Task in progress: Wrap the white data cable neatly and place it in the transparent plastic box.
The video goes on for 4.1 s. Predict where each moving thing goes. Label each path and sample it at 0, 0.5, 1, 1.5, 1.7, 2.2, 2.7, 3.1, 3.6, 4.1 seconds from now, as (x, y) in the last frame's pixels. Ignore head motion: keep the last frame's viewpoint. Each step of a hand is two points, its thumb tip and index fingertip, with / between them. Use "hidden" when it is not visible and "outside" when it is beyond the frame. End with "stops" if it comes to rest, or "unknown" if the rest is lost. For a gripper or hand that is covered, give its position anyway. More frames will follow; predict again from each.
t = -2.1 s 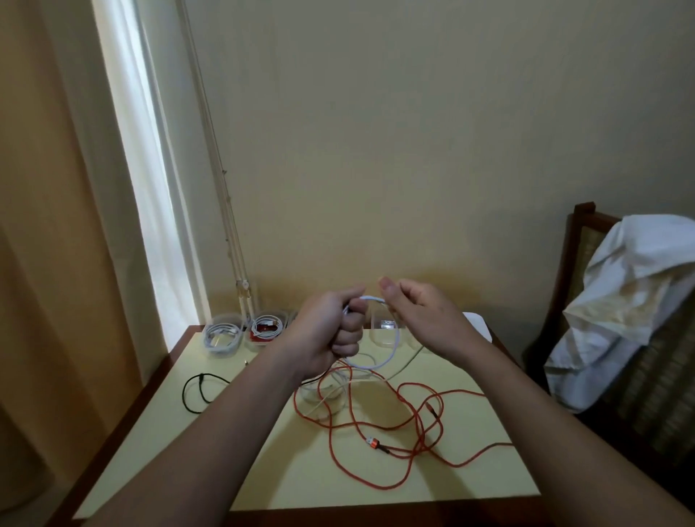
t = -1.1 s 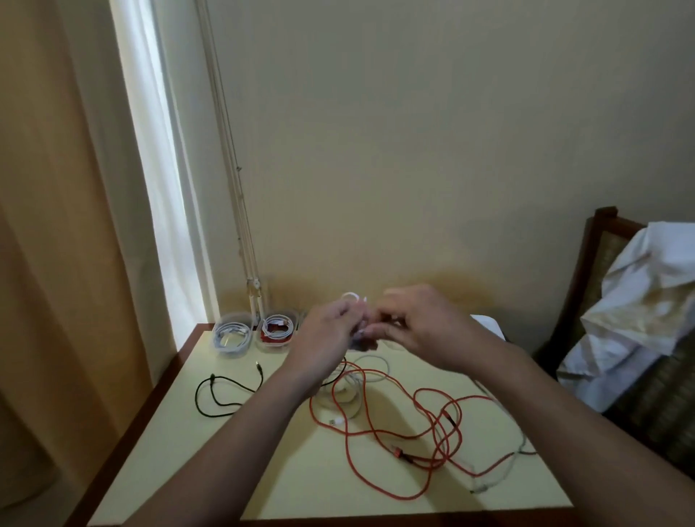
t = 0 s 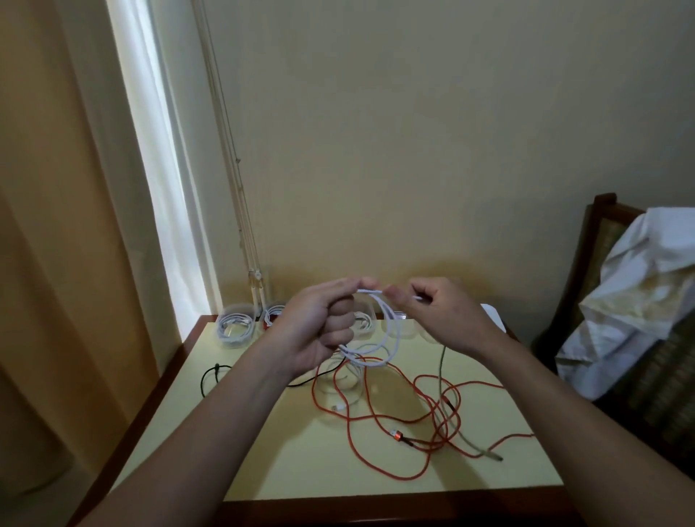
white data cable: (380, 328) (339, 274) (368, 319) (372, 330) (374, 324) (385, 337) (371, 335) (356, 314) (380, 333) (381, 324)
left hand: (360, 282)/(371, 287) (289, 245)/(311, 234) (360, 288)/(376, 284) (364, 290)/(380, 285) (357, 283)/(378, 277) (373, 301)/(393, 294) (360, 296)/(377, 293) (333, 279)/(351, 277) (355, 299)/(373, 292) (347, 290)/(365, 286)
right hand: (388, 286)/(425, 312) (442, 303)/(446, 314) (383, 300)/(390, 321) (394, 309)/(391, 299) (388, 336)/(384, 333) (415, 307)/(416, 302) (363, 338)/(356, 332) (399, 323)/(393, 320) (397, 336)/(396, 326) (397, 328)/(380, 319)

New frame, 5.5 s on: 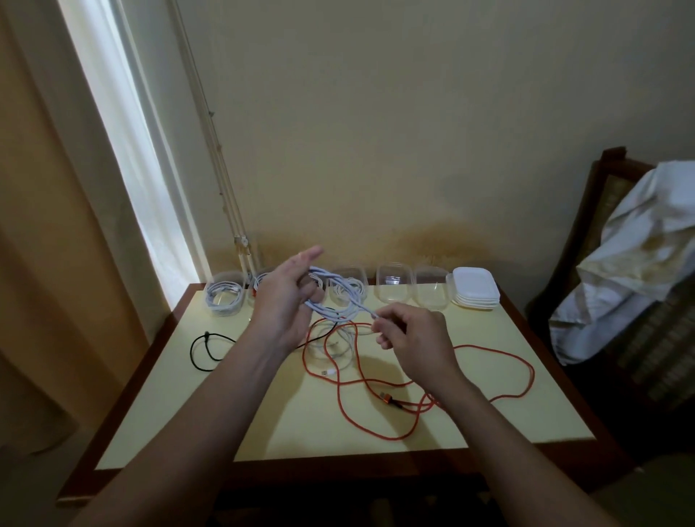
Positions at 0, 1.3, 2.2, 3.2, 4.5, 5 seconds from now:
white data cable: (337, 296) (365, 304) (391, 309) (390, 283) (390, 291) (390, 291)
white data cable: (333, 346) (333, 346) (333, 346) (333, 346) (333, 346) (305, 263)
left hand: (308, 259)/(323, 254) (350, 279)/(363, 273) (370, 298)/(379, 298) (379, 335)/(369, 319) (333, 360)/(326, 356) (311, 359)/(308, 358)
right hand: (380, 318)/(371, 318) (358, 318)/(359, 311) (404, 314)/(404, 308) (393, 278)/(397, 279) (363, 338)/(357, 326) (399, 297)/(395, 304)

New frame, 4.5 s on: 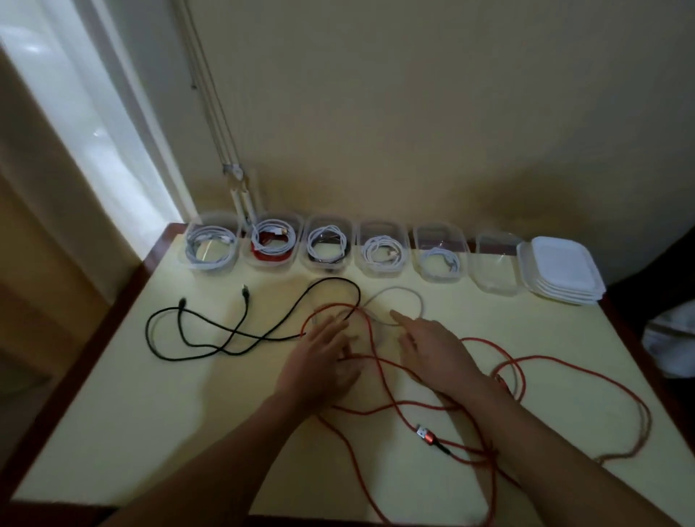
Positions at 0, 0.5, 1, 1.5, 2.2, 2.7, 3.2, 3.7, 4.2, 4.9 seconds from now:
white data cable: (386, 308) (386, 312) (487, 222) (553, 283) (416, 371) (558, 272) (450, 385) (515, 374) (505, 365) (421, 289)
left hand: (357, 367)/(347, 356) (326, 363)/(321, 356) (452, 270)/(394, 202) (450, 257)/(413, 302) (451, 211)/(445, 302) (440, 289)/(385, 329) (449, 245)/(478, 306) (382, 411)/(334, 449) (493, 301)/(433, 345) (325, 287)/(335, 332)
right hand: (401, 336)/(393, 314) (471, 291)/(463, 301) (596, 191)/(585, 202) outside (632, 222)/(550, 251) outside/(668, 215) (516, 314)/(527, 227) (592, 303)/(557, 308) (476, 332)/(449, 333) (549, 340)/(581, 265)

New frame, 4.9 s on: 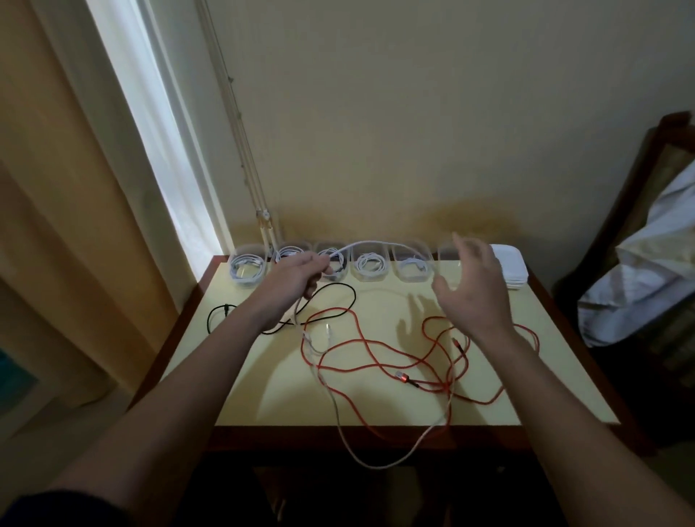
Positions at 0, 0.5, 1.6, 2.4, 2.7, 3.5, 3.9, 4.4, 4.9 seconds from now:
white data cable: (364, 246) (352, 328) (386, 285) (415, 345) (403, 422) (448, 406) (361, 220) (405, 355) (473, 388)
left hand: (326, 255)/(332, 275) (309, 242)/(310, 259) (344, 253)/(345, 272) (314, 260)/(326, 261) (383, 320)/(411, 332) (430, 309)/(425, 367) (261, 193)/(266, 239) (365, 262)/(398, 282) (436, 325)/(456, 382)
right hand: (438, 276)/(451, 240) (347, 332)/(344, 342) (437, 275)/(433, 283) (454, 381)/(456, 395) (444, 414)/(460, 453) (459, 294)/(462, 342) (503, 295)/(492, 318) (443, 366)/(463, 388) (540, 275)/(511, 310)

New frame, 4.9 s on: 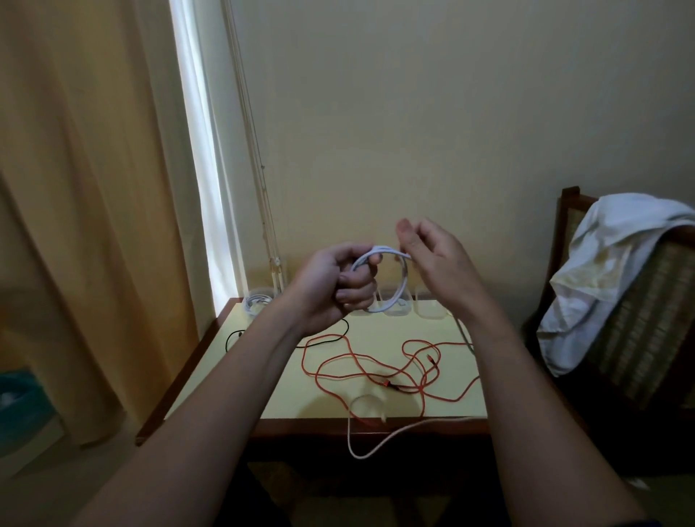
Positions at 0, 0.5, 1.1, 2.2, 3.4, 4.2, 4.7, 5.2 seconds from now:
white data cable: (386, 277) (383, 278) (330, 222) (366, 285) (362, 262) (360, 275) (367, 277) (370, 289)
left hand: (369, 251)/(373, 265) (370, 240)/(369, 265) (293, 208)/(277, 218) (362, 256)/(377, 274) (346, 235)/(362, 227) (360, 262)/(375, 247) (350, 241)/(375, 240) (360, 261)/(380, 255)
right hand: (396, 218)/(405, 251) (391, 229)/(407, 268) (416, 251)/(421, 275) (355, 275)/(364, 296) (382, 241)/(388, 264) (356, 267)/(362, 280) (358, 267)/(373, 239) (372, 264)/(364, 267)

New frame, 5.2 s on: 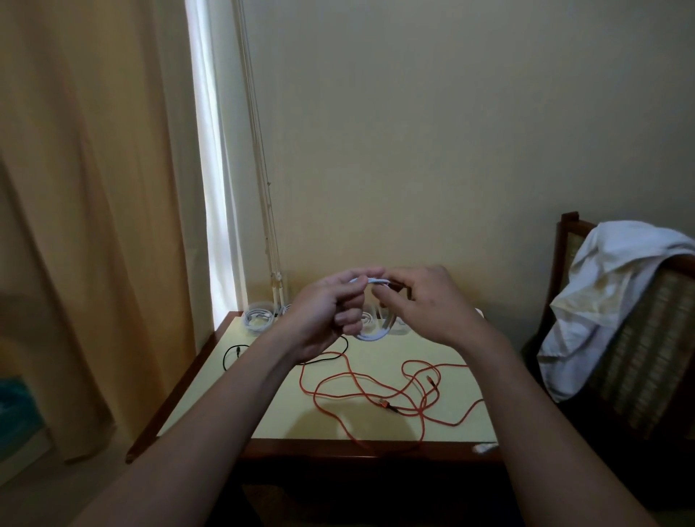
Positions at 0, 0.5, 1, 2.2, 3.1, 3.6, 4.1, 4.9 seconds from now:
white data cable: (375, 310) (318, 269) (357, 335) (345, 295) (358, 307) stops
left hand: (366, 281)/(386, 275) (291, 249)/(305, 238) (364, 291)/(380, 290) (324, 262)/(341, 262) (339, 282)/(351, 277) (342, 285)/(354, 282) (347, 284)/(360, 283) (348, 282)/(359, 284)
right hand: (378, 285)/(369, 287) (407, 303)/(415, 309) (353, 302)/(356, 314) (391, 322)/(396, 340) (404, 293)/(398, 294) (389, 293)/(373, 303) (370, 301)/(352, 311) (349, 309)/(348, 308)

